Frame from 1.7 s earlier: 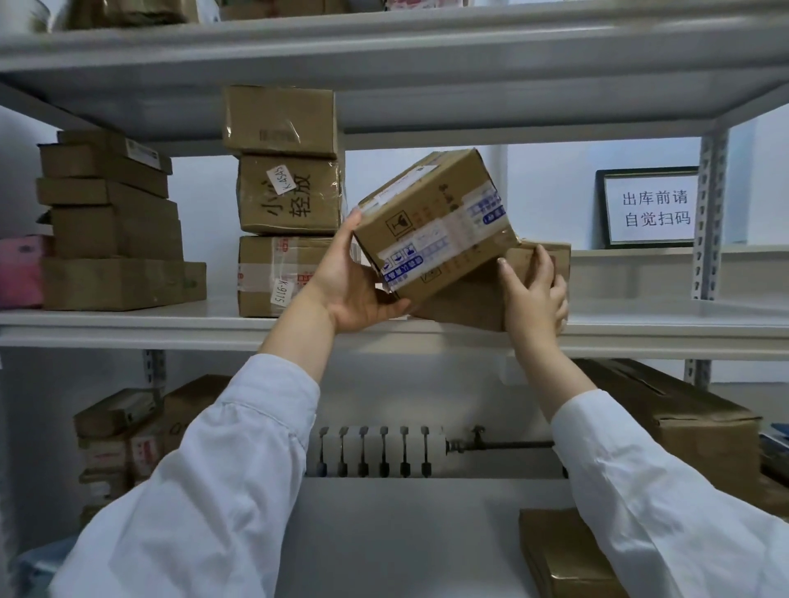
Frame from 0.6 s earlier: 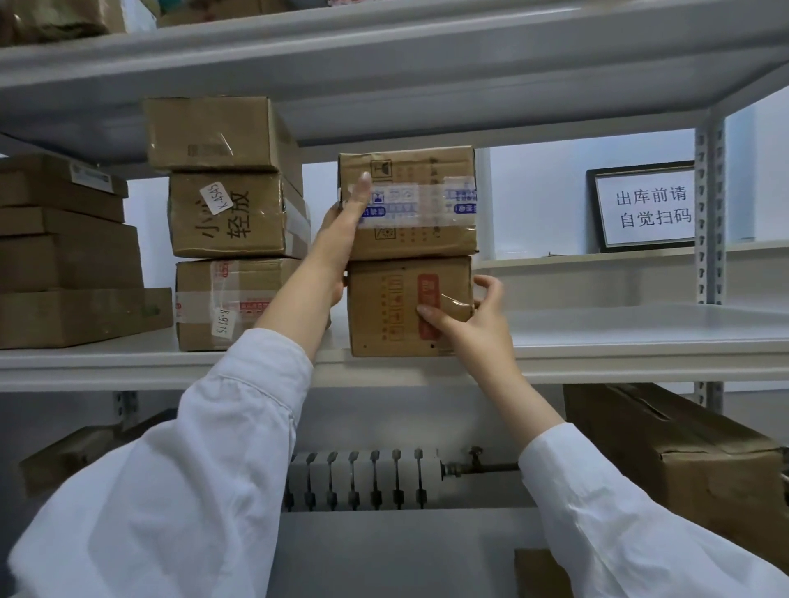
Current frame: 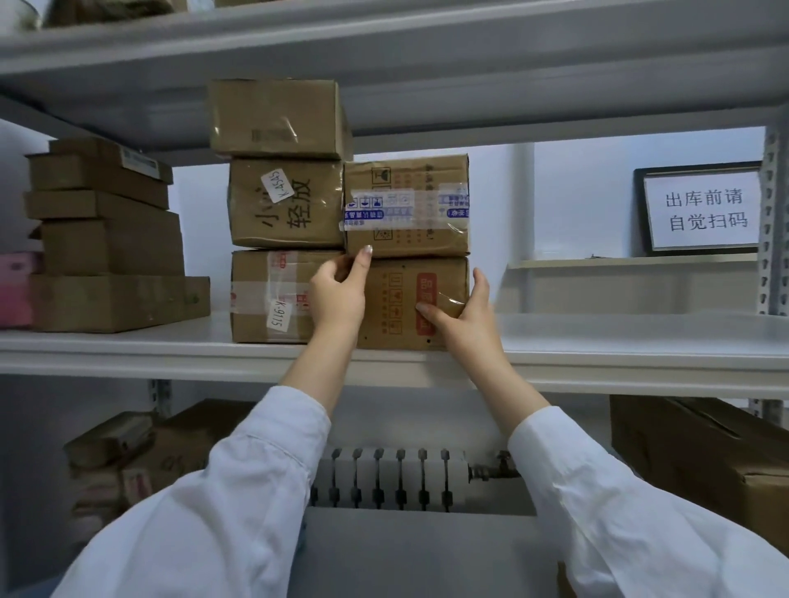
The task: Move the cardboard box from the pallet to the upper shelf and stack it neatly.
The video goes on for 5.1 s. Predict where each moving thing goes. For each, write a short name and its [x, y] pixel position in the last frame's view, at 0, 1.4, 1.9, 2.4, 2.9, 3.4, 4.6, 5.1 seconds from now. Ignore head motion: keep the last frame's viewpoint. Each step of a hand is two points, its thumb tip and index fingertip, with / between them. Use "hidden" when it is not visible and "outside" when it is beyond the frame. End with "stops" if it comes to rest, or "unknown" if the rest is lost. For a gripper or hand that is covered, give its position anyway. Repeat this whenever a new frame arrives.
small flat cardboard box with shipping label: [565, 583] [565, 583] [565, 583] [565, 583] [565, 583] outside [558, 552] [507, 449]
left hand: [369, 243]/[363, 256] [362, 285]/[315, 245] [384, 287]/[343, 257] [418, 324]/[430, 323] [520, 437]/[536, 438] [581, 561]/[580, 562] [493, 519]/[517, 555] [490, 492]/[427, 398]
right hand: [418, 304]/[467, 266] [422, 282]/[476, 244] [415, 293]/[469, 246] [466, 336]/[468, 330] [575, 455]/[568, 453] [637, 588]/[670, 581] [596, 487]/[603, 491] [559, 411]/[558, 453]

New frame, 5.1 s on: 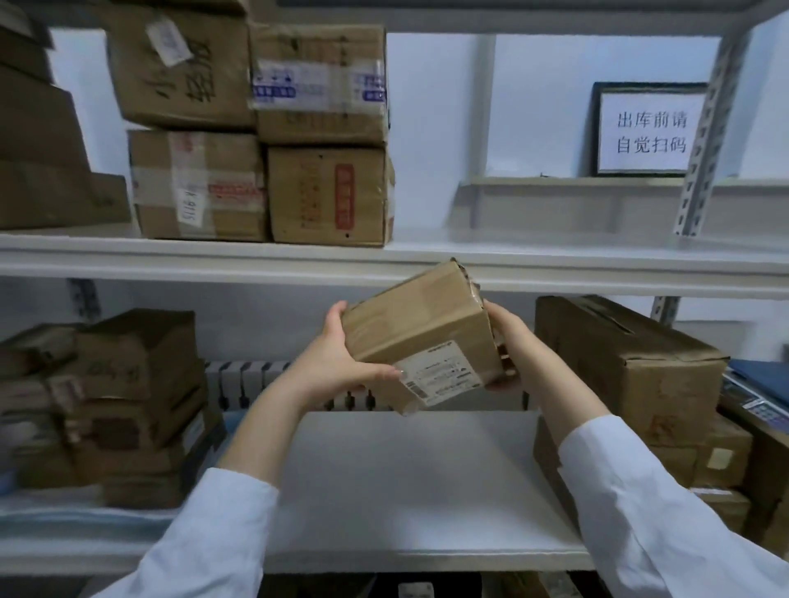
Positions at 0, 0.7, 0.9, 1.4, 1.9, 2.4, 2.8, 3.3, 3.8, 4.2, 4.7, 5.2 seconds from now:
small flat cardboard box with shipping label: [423, 337] [424, 96] outside outside outside outside stops
long cardboard box with red characters: [635, 366] [635, 366] [635, 366] [635, 366] [635, 366] [635, 366] [635, 366] [635, 366] [627, 365] [601, 367] [560, 371] [546, 406]
left hand: [402, 370]/[353, 294] [395, 113]/[339, 48] outside outside outside [341, 41]/outside [448, 163]/[457, 160] [556, 320]/[572, 321] [634, 355]/[621, 372] [576, 331]/[597, 369] [497, 349]/[505, 380] [462, 368]/[464, 405]
right hand: [475, 304]/[470, 341] [520, 92]/[484, 148] outside/[543, 31] outside outside [412, 47]/[415, 36] [492, 197]/[482, 207] [655, 318]/[642, 321] [691, 340]/[711, 355] [671, 329]/[645, 344] [649, 346]/[670, 341] [647, 329]/[685, 345]

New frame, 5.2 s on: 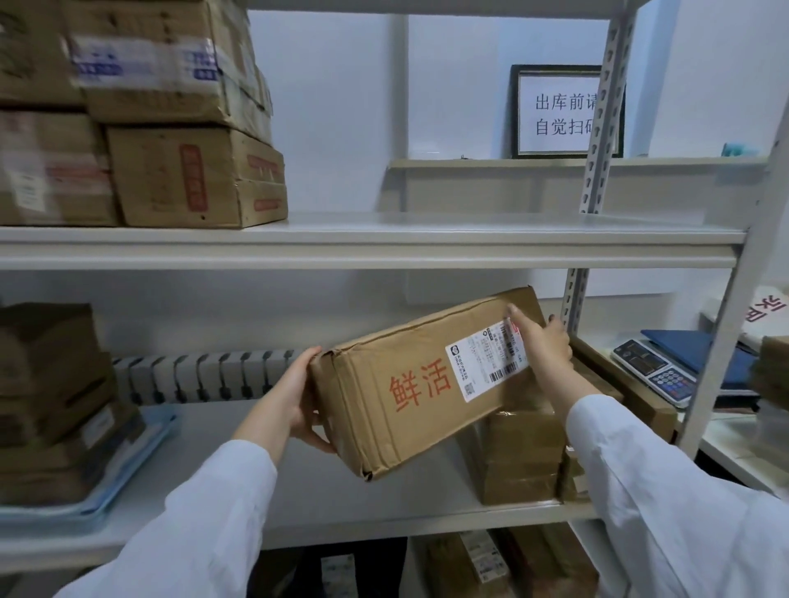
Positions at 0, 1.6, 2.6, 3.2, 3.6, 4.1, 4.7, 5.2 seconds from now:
long cardboard box with red characters: [429, 380] [356, 214] [321, 171] [309, 172] stops
plain taped cardboard box: [520, 432] [520, 432] [520, 432] [520, 432] [520, 432] [509, 398] [460, 397] [455, 401]
cardboard box with glossy clear tape: [518, 478] [518, 478] [518, 478] [518, 478] [518, 478] [518, 478] [519, 447] [501, 453]
left hand: [334, 347]/[346, 383] [95, 134]/[187, 166] [258, 196]/[211, 157] [279, 268]/[261, 267] [393, 334]/[395, 330] [498, 390]/[490, 421] [439, 393]/[454, 410] [431, 396]/[450, 415]
right hand: [507, 302]/[551, 315] [410, 91]/[474, 53] [336, 192]/[339, 197] [387, 238]/[382, 236] [464, 324]/[465, 329] [532, 388]/[556, 388] [536, 419]/[536, 426] [511, 434]/[540, 446]

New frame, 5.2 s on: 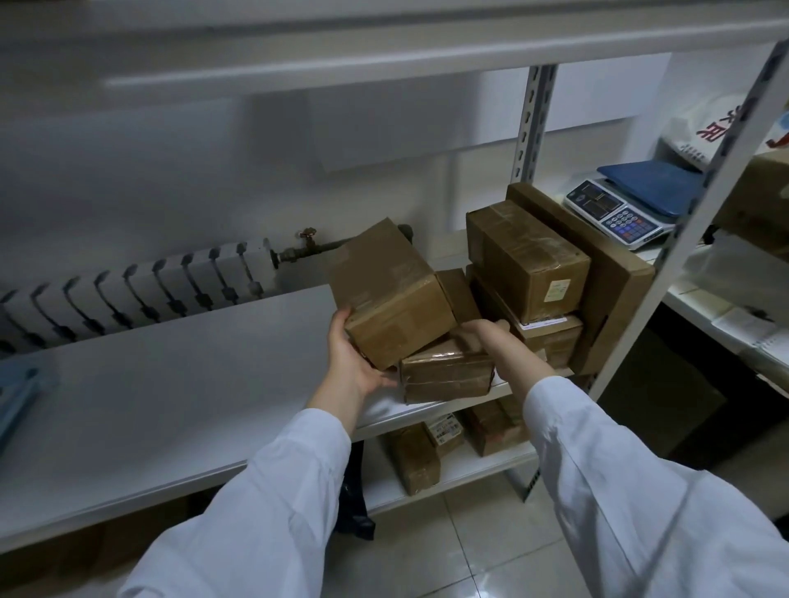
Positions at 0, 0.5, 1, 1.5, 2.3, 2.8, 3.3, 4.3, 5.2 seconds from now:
plain taped cardboard box: [390, 293] [359, 313] [279, 363] [74, 420] outside hidden hidden hidden hidden
cardboard box with glossy clear tape: [446, 351] [429, 357] [371, 415] [116, 572] hidden hidden hidden hidden hidden
left hand: [353, 300]/[383, 316] [315, 322]/[350, 342] [230, 401]/[284, 397] [35, 486]/[133, 435] outside/[21, 552] unknown
right hand: [458, 323]/[492, 328] [431, 314]/[454, 331] [359, 344]/[410, 310] [197, 375]/[270, 304] outside unknown

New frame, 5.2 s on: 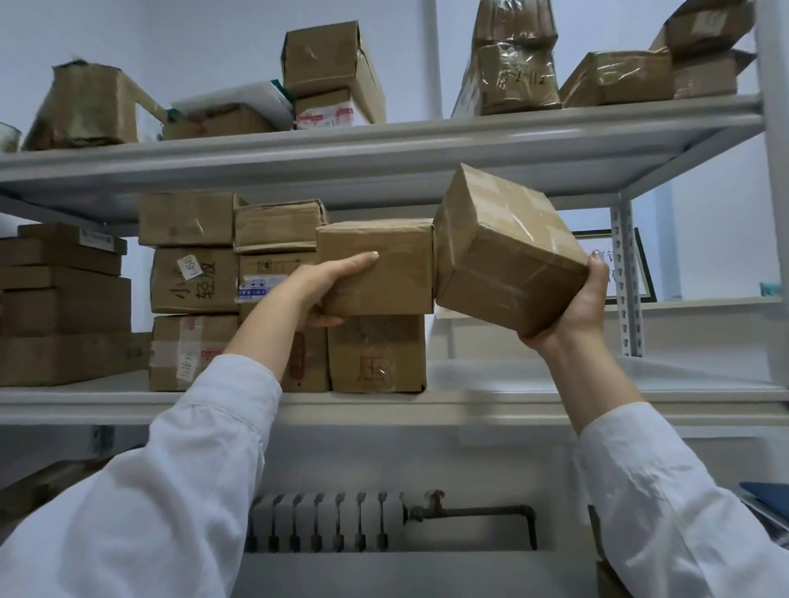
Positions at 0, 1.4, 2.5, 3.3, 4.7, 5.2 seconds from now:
long cardboard box with red characters: [377, 354] [377, 354] [377, 354] [377, 354] [394, 345] [373, 333]
cardboard box with glossy clear tape: [505, 250] [473, 197] [372, 173] [371, 185] [371, 191] [371, 191]
left hand: [368, 251]/[345, 272] [424, 226]/[390, 193] [331, 171]/[336, 183] [317, 206]/[318, 226] [345, 307]/[317, 308] [381, 359]/[393, 355]
right hand: [590, 251]/[539, 252] [557, 165]/[492, 202] [421, 179]/[421, 182] [409, 197]/[415, 201] [388, 309]/[418, 304] [437, 379]/[426, 385]

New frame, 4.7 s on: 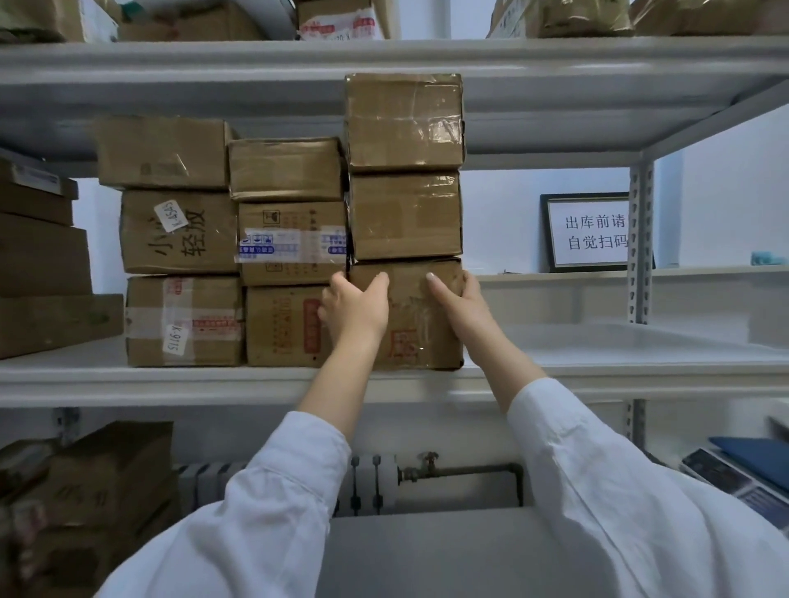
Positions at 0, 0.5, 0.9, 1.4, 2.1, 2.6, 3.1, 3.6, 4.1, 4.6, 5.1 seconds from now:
long cardboard box with red characters: [407, 313] [377, 297] stops
small cardboard box with white and yellow label: hidden [698, 529] [698, 529] [696, 526] [656, 517] [614, 519] [607, 516] [584, 516] [534, 553] [475, 557] [421, 572]
small taped cardboard box with handwritten number: hidden hidden outside outside outside [662, 585] [648, 551] [631, 514] [579, 495] [570, 498] [561, 503]
left hand: [378, 271]/[338, 272] [436, 337]/[455, 333] [524, 412]/[543, 410] [632, 473]/[646, 473] [677, 503]/[615, 517] [621, 527]/[580, 537] [608, 528]/[579, 541] [568, 538]/[572, 544] outside outside/[491, 595] outside
right hand: [426, 275]/[452, 269] [493, 358]/[484, 366] [579, 448]/[572, 457] [672, 508]/[687, 492] [690, 521]/[679, 509] [651, 583]/[682, 555] [647, 558]/[678, 534] [671, 509]/[676, 502] [654, 519]/[619, 474] [640, 503]/[595, 454] [637, 508]/[581, 465]

